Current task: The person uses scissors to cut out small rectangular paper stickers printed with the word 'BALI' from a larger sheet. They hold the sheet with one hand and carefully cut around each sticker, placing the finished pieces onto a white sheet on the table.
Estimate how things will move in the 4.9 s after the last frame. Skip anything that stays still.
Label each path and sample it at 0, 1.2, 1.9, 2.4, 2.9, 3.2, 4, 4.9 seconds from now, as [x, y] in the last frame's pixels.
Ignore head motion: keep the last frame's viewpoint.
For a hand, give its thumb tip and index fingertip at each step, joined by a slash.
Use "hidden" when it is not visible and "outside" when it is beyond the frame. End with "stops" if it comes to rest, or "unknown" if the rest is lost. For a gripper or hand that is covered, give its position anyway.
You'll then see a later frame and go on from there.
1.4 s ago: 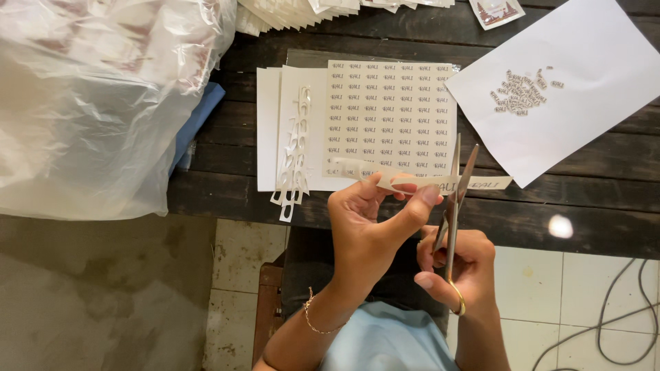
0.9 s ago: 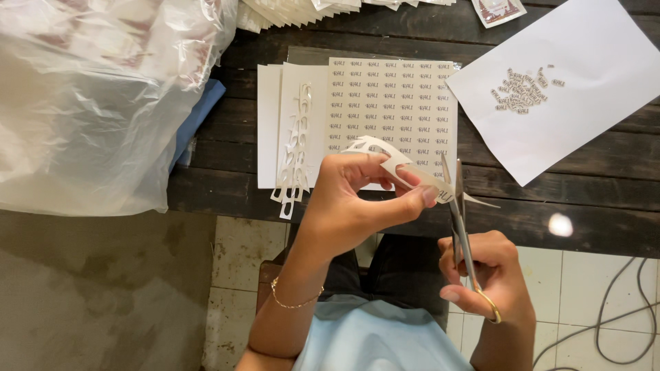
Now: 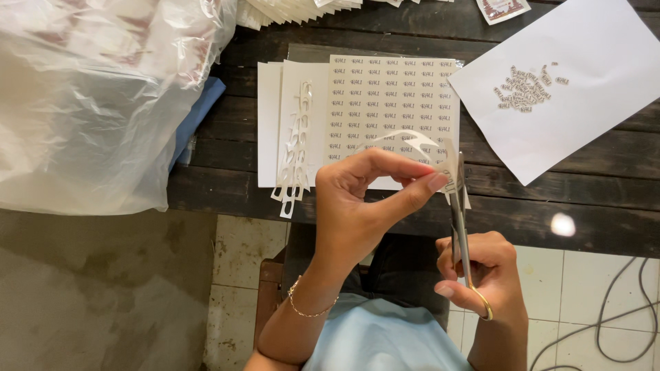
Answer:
metal scissors with gold handles: [460, 223] [460, 230] [466, 209] [465, 207] [463, 211] stops
narrow strip of BALI stickers: [425, 147] [432, 166] [450, 163] [450, 153] [453, 152] [453, 150] [461, 145] [463, 149]
left hand: [440, 180]/[429, 175] [443, 196]/[430, 190] [439, 180]/[429, 165] [453, 189]/[444, 171] [449, 188]/[447, 165] [442, 181]/[441, 161] [444, 185]/[441, 167] [449, 191]/[446, 171]
right hand: [434, 284]/[457, 282] [438, 291]/[463, 286] [433, 270]/[456, 276] [428, 268]/[453, 275] [435, 275]/[458, 278] [436, 281]/[456, 282] stops

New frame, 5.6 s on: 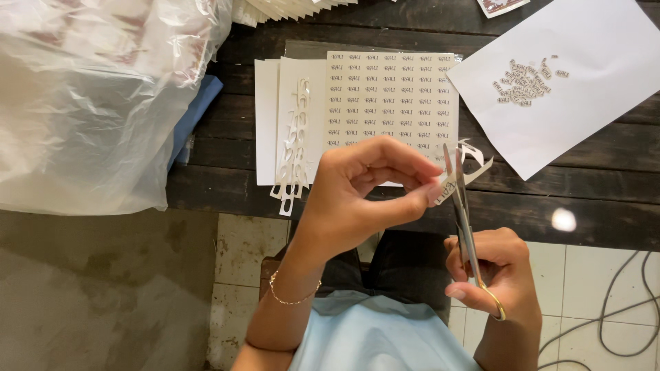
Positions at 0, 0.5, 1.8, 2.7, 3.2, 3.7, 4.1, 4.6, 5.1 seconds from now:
metal scissors with gold handles: [462, 218] [457, 207] [463, 206] [459, 210] [461, 218] [460, 219] [458, 217] [456, 217] [444, 200]
narrow strip of BALI stickers: [464, 167] [458, 165] [455, 159] [453, 154] [453, 164] [454, 167] [457, 167] [454, 166] [441, 147]
left hand: [439, 192]/[433, 176] [424, 163]/[407, 140] [441, 183]/[438, 188] [442, 173]/[436, 178] [442, 185]/[433, 188] [440, 181]/[430, 186] [443, 184]/[436, 184] [443, 182]/[433, 187] [433, 159]/[430, 167]
right hand: [444, 288]/[468, 283] [434, 274]/[457, 275] [437, 273]/[450, 270] [433, 268]/[461, 270] [442, 279]/[463, 275] [446, 279]/[474, 277] [443, 280]/[464, 275] [438, 276]/[465, 275] [420, 249]/[459, 258]

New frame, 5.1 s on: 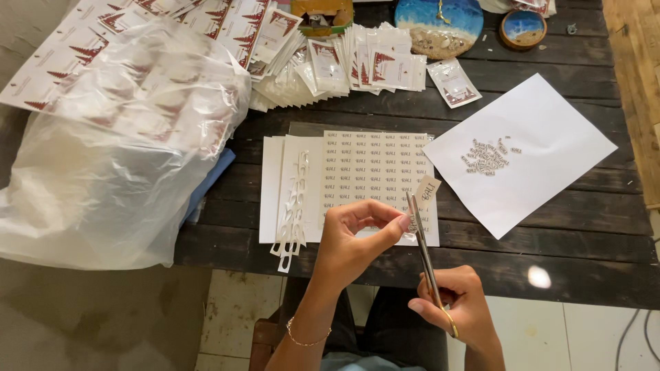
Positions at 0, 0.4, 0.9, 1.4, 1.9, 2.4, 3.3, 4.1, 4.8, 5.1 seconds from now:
metal scissors with gold handles: [424, 255] [428, 256] [429, 254] [429, 258] [443, 197] [454, 189] [478, 190] [476, 195] [527, 144] [552, 150]
narrow strip of BALI stickers: [417, 209] [421, 215] [421, 211] [379, 246] [374, 260] [374, 260] [374, 260] [374, 260] [383, 259] [390, 235]
small cut-out BALI sticker: hidden hidden hidden [405, 227] [398, 204] [412, 210] [422, 219] [420, 226] [495, 161] hidden
left hand: [409, 219]/[408, 226] [413, 227]/[411, 231] [414, 222]/[410, 228] [408, 227]/[404, 228] [399, 200]/[397, 197] [404, 208]/[410, 207] [416, 233]/[417, 222] [414, 231]/[413, 223] [375, 256]/[371, 261] [400, 234]/[398, 228]
right hand: [406, 299]/[441, 308] [411, 308]/[432, 311] [412, 300]/[439, 307] [417, 303]/[452, 309] [407, 218]/[409, 226] [415, 212]/[415, 216] [429, 212]/[429, 219] [421, 223]/[425, 223] [495, 158]/[501, 166] [513, 158]/[509, 169]

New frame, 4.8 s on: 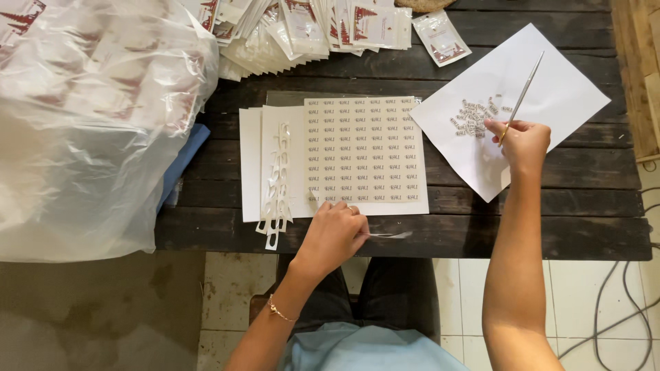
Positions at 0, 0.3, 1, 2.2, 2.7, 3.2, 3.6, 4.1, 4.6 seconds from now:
metal scissors with gold handles: [518, 103] [543, 107] [417, 165] [416, 165] [448, 157] [405, 211] [414, 205] [417, 207] [421, 209]
narrow strip of BALI stickers: [371, 232] [374, 208] [356, 154] [383, 182] [353, 186] [344, 188] [352, 193] [353, 192] [352, 184]
left hand: [364, 230]/[360, 234] [386, 207]/[383, 200] [356, 156]/[361, 157] [388, 189]/[387, 182] [388, 188]/[385, 178] [391, 181]/[387, 177] [399, 189]/[395, 189] [402, 192]/[398, 188] [402, 196]/[392, 183]
right hand: [484, 119]/[491, 129] [503, 118]/[499, 131] [379, 216]/[383, 209] [399, 208]/[404, 209] [400, 205]/[410, 198] [375, 267]/[389, 260] [380, 259]/[394, 259] [385, 257]/[403, 265] [388, 265]/[405, 265]

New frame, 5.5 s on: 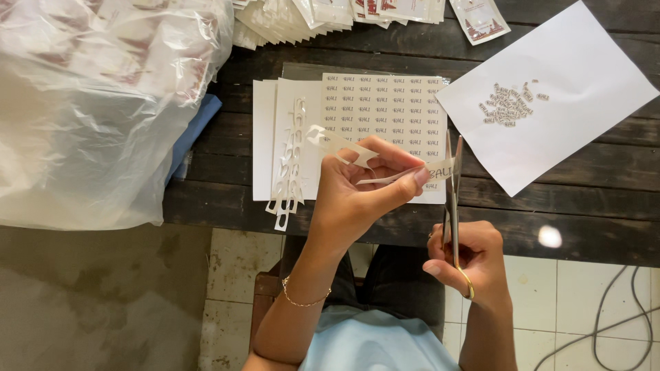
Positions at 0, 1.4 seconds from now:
narrow strip of BALI stickers: [379, 161] [418, 148]
left hand: [423, 179]/[417, 166] [442, 177]/[439, 176]
right hand: [418, 262]/[437, 265] [412, 249]/[428, 261]

